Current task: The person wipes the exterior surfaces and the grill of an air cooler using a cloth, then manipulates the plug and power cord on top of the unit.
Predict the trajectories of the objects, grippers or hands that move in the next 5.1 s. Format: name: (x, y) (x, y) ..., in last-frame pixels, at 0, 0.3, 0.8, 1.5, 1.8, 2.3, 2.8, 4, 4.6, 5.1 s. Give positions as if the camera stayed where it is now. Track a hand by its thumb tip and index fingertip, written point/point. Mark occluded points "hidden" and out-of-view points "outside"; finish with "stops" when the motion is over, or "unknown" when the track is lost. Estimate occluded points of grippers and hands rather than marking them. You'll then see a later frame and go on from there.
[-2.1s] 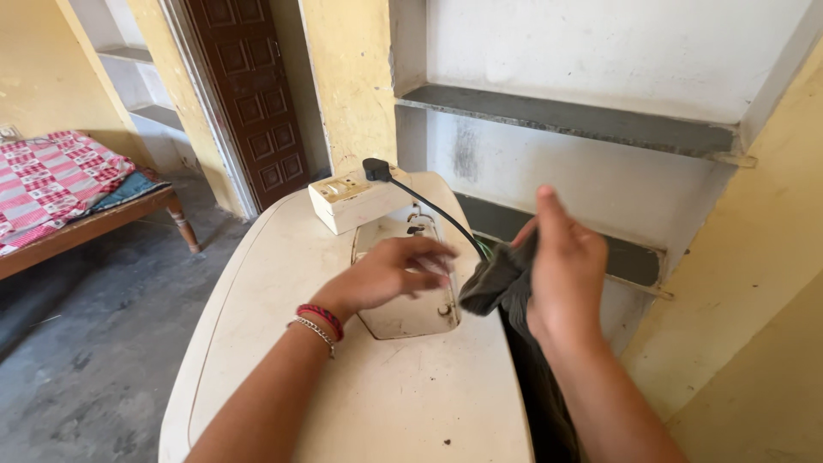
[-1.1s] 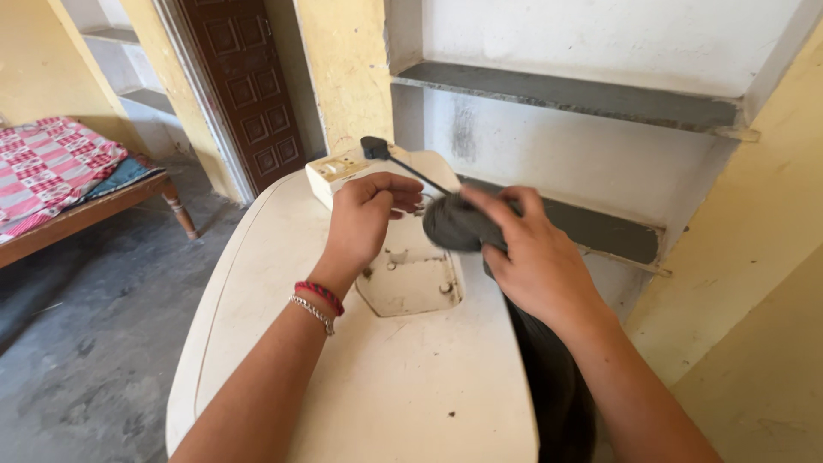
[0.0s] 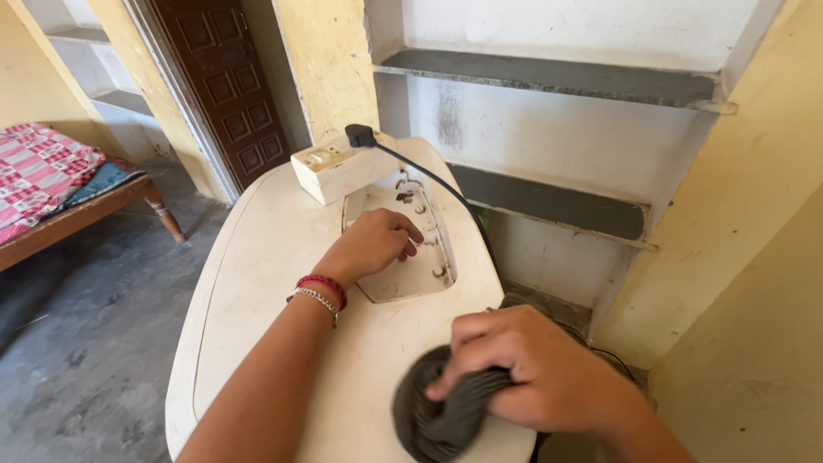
dark grey ribbed cloth: (447, 405) (525, 433) (430, 311) outside (456, 324) (411, 403) (487, 208) (389, 375) (383, 378) (353, 393)
left hand: (399, 234)/(415, 242) (402, 236)/(418, 244) (405, 239)/(418, 245) (413, 245)/(423, 243) (412, 241)/(422, 243) (407, 251)/(416, 252) (425, 325)/(427, 244) (296, 360)/(313, 335) (319, 332)/(325, 285) (270, 347)/(288, 305)
right hand: (495, 403)/(440, 393) (561, 418)/(508, 423) (476, 328)/(428, 298) (577, 461)/(509, 454) (487, 343)/(453, 306) (459, 413)/(406, 389) (496, 178)/(497, 129) (335, 405)/(367, 322) (337, 370)/(347, 288) (281, 419)/(302, 315)

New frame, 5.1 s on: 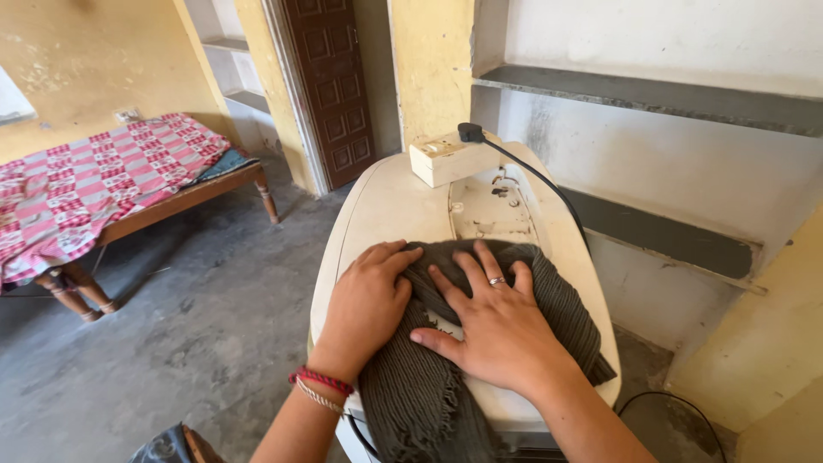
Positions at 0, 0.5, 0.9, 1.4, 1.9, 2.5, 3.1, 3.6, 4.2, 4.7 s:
dark grey ribbed cloth: (463, 328) (446, 323) (476, 347) (527, 367) (560, 359) (564, 353) (565, 356) (555, 316) (560, 331) (556, 326)
left hand: (401, 279)/(417, 251) (389, 268)/(408, 240) (419, 278)/(443, 250) (483, 281)/(503, 250) (508, 267)/(522, 238) (514, 305)/(516, 265) (455, 257)/(466, 246) (478, 274)/(474, 247) (472, 266)/(468, 244) (453, 264)/(452, 238)
right hand: (410, 331)/(430, 258) (404, 313)/(428, 262) (388, 355)/(467, 272) (480, 337)/(522, 278) (517, 320)/(541, 274) (541, 351)/(549, 296) (480, 345)/(513, 272) (519, 262)/(551, 217) (533, 309)/(558, 264) (471, 317)/(511, 262)

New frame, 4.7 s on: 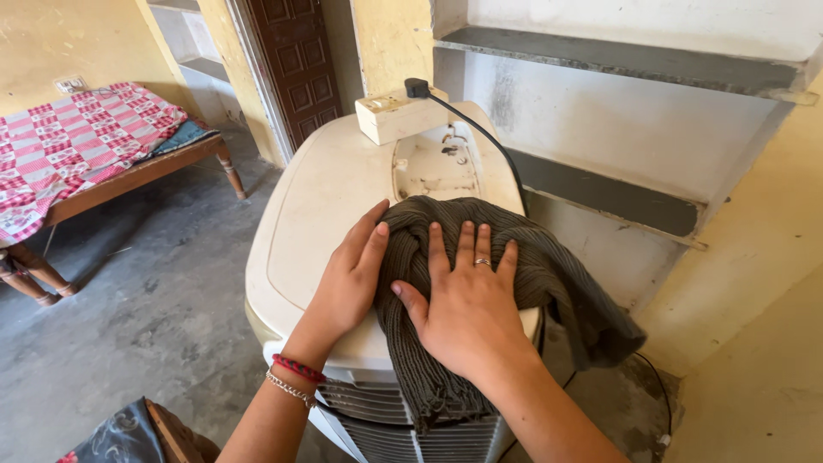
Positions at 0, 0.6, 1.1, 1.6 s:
dark grey ribbed cloth: (486, 286) (432, 267) (404, 287) (372, 240)
left hand: (380, 227)/(384, 202) (339, 213)/(348, 185) (302, 174)/(338, 170) (288, 153)/(324, 151)
right hand: (400, 281)/(444, 224) (353, 251)/(397, 201) (316, 301)/(364, 242) (306, 215)/(354, 177)

